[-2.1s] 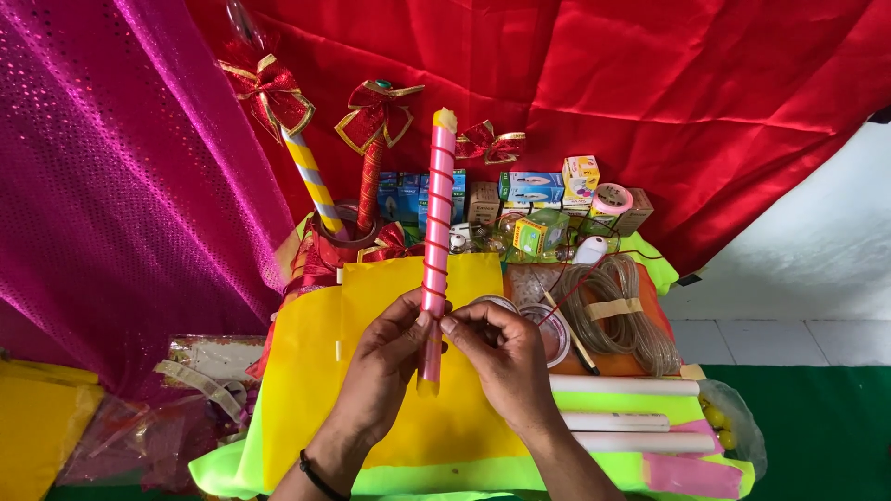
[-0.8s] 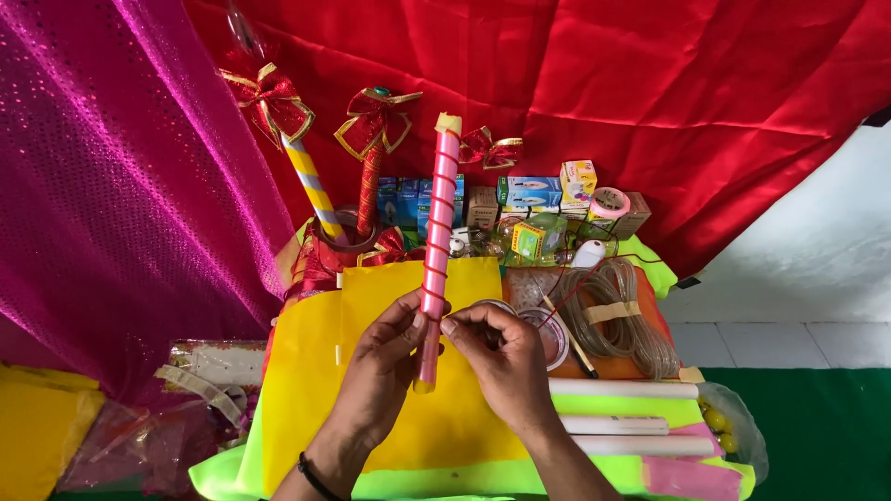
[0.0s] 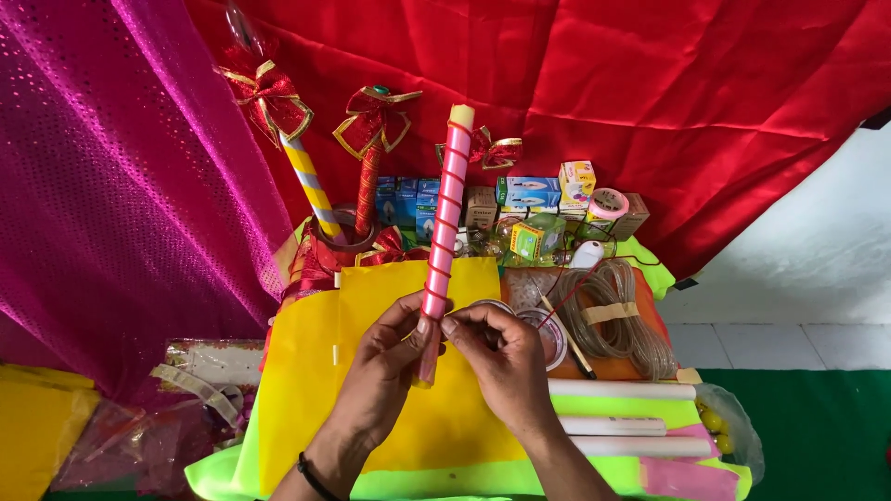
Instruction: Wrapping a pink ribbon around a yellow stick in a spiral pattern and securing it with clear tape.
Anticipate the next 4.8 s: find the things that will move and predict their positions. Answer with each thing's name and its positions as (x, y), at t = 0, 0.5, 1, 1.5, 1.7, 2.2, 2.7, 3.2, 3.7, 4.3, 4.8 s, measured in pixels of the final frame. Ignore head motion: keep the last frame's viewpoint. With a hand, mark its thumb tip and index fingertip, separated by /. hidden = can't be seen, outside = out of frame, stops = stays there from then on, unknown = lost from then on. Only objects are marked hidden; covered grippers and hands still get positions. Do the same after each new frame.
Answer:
pink ribbon-wrapped stick with red spiral cord: (443, 246) (443, 244) (437, 241) (433, 235) (430, 237) (430, 229) (443, 229) (427, 236) (425, 229) stops

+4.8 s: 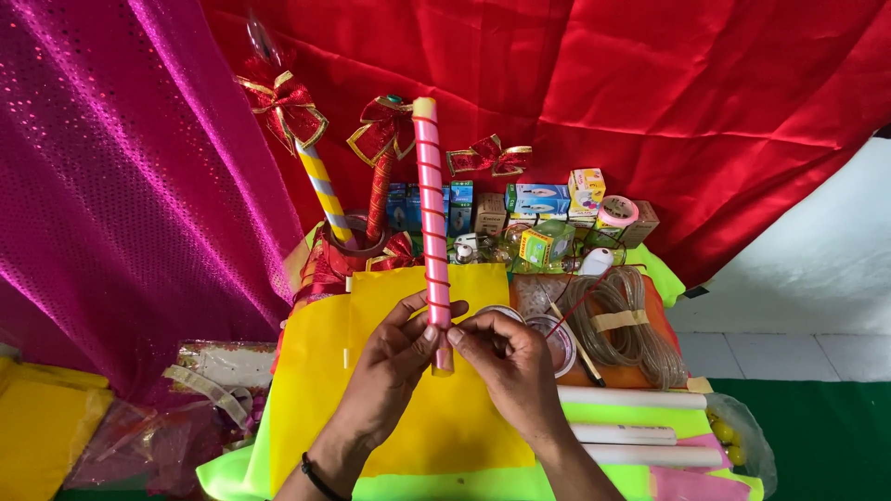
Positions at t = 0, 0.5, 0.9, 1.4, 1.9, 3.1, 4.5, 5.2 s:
pink ribbon-wrapped stick with red spiral cord: (433, 237) (438, 239) (425, 240) (420, 235) (419, 239) (410, 235) (426, 236) (421, 235)
left hand: (438, 330)/(443, 295) (436, 328)/(448, 308) (437, 327)/(448, 298) (421, 320)/(439, 296) (422, 318)/(438, 296) (447, 357)/(443, 294) (432, 327)/(442, 301) (424, 325)/(442, 294)

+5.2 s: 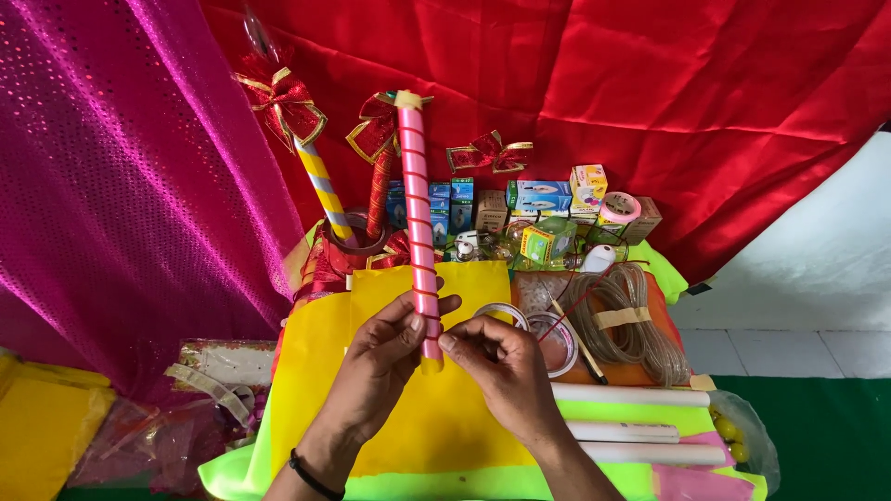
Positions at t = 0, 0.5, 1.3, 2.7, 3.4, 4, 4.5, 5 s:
pink ribbon-wrapped stick with red spiral cord: (420, 232) (413, 233) (398, 232) (398, 241) (402, 250) (397, 240) (391, 225) (394, 235)
left hand: (424, 323)/(442, 292) (429, 324)/(436, 292) (397, 313)/(430, 279) (411, 315)/(432, 290) (433, 329)/(440, 311) (431, 334)/(433, 296) (433, 333)/(431, 302) (438, 339)/(434, 301)

